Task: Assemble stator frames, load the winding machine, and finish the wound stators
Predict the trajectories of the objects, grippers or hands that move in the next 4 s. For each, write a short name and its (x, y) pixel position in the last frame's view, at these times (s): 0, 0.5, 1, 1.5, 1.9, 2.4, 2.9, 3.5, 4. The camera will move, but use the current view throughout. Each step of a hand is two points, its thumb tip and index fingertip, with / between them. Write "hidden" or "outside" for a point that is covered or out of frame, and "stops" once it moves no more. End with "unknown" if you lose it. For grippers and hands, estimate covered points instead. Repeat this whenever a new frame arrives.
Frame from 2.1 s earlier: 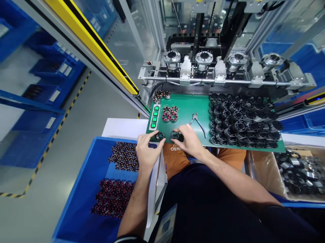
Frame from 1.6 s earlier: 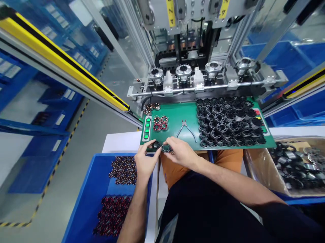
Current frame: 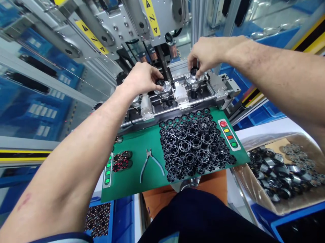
black unwound stator frame: (194, 71) (193, 73) (194, 79) stops
red-wire wound stator: (125, 163) (125, 163) (125, 163) (125, 163) (125, 163) (125, 163) (125, 163) (113, 188) (141, 242)
left hand: (161, 92)/(162, 80) (164, 95)/(163, 76) (175, 102)/(166, 83) (101, 116)/(98, 105) (102, 119)/(101, 106) (129, 107)/(124, 90) (126, 174)/(110, 164) (117, 190)/(109, 193) outside/(127, 240)
right hand: (194, 77)/(194, 65) (194, 76)/(193, 66) (198, 88)/(191, 71) (198, 89)/(190, 73) (200, 89)/(194, 77) (159, 97)/(157, 85) (224, 102)/(223, 80) (231, 145)/(235, 139) (229, 148)/(235, 141)

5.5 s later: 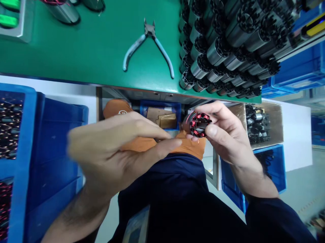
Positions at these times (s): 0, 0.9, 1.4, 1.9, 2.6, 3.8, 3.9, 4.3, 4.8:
red-wire wound stator: (199, 124) (197, 120) (195, 131) (196, 134) (191, 136) (188, 136) (189, 135) (176, 129) (177, 128)
left hand: (183, 141)/(172, 137) (196, 132)/(187, 130) (176, 125)/(164, 131) (189, 139)/(185, 130) (189, 138)/(186, 136) (192, 146)/(195, 108) (192, 141)/(197, 112) (185, 122)/(181, 119) (187, 124)/(180, 119)
right hand: (204, 132)/(197, 113) (192, 131)/(199, 111) (198, 132)/(195, 117) (193, 149)/(202, 122) (186, 155)/(195, 118) (187, 143)/(189, 128) (193, 133)/(195, 131) (187, 136)/(192, 124) (184, 133)/(187, 130)

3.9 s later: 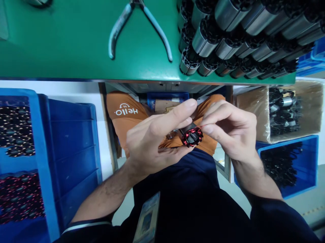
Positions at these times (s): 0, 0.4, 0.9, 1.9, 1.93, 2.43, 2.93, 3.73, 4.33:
red-wire wound stator: (191, 134) (174, 126) (175, 124) (179, 133) (179, 133) (187, 129) (190, 143) (188, 133) (191, 130)
left hand: (196, 139)/(198, 104) (186, 117)/(181, 114) (189, 119)/(180, 114) (192, 131)/(188, 121) (191, 131)/(188, 122) (186, 130)/(192, 137) (198, 151)/(204, 137) (189, 137)/(193, 138) (207, 137)/(204, 118)
right hand: (197, 131)/(199, 128) (189, 135)/(195, 119) (186, 131)/(188, 127) (180, 129)/(183, 125) (180, 130)/(183, 126) (196, 141)/(200, 140) unknown

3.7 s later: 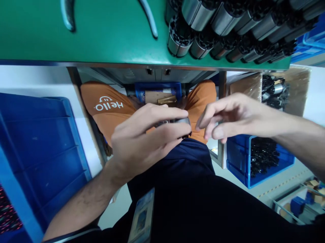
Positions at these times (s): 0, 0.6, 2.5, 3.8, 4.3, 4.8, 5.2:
red-wire wound stator: (182, 127) (184, 124) outside stops
red-wire wound stator: hidden hidden hidden (197, 97) (195, 100) (188, 117) (179, 119)
left hand: (182, 131)/(188, 133) (203, 130)/(199, 109) unknown
right hand: (205, 146)/(202, 136) (211, 132)/(215, 135) (183, 143)/(178, 135) (200, 101)/(193, 76) (186, 118)/(198, 80) (187, 133)/(189, 89) (176, 132)/(178, 100)

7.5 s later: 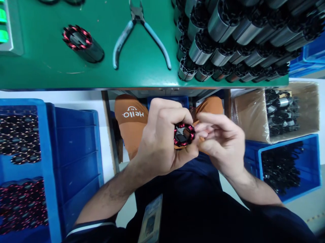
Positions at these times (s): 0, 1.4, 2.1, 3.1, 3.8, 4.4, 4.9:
red-wire wound stator: (184, 134) (185, 149) (184, 142) (193, 148) (187, 141) (191, 142) (187, 136)
left hand: (212, 143)/(196, 125) (189, 156)/(200, 139) (183, 148)/(194, 146) (187, 150)/(201, 159) (184, 142)/(194, 147) (187, 144)/(199, 150) (187, 140)/(192, 144)
right hand: (194, 138)/(197, 121) (197, 162)/(210, 149) (193, 135)/(198, 152) (203, 165)/(200, 156) (207, 152)/(207, 152) (205, 150)/(208, 154) (210, 149)/(213, 146)

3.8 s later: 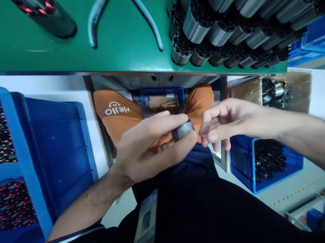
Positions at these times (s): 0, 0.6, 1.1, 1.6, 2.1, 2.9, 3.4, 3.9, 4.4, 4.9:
red-wire wound stator: (184, 132) (188, 132) (184, 126) (183, 126) (122, 89) (124, 30) stops
left hand: (180, 133)/(191, 138) (183, 135)/(196, 141) (184, 131)/(189, 135) (183, 131)/(189, 127) (142, 95)/(124, 74) unknown
right hand: (205, 142)/(205, 143) (203, 141)/(205, 145) (209, 139)/(211, 136) (212, 139)/(207, 133) (212, 119)/(220, 122) (192, 152)/(196, 146) (175, 130)/(175, 97) (201, 101)/(194, 83) (182, 121)/(190, 85) (182, 132)/(181, 94)

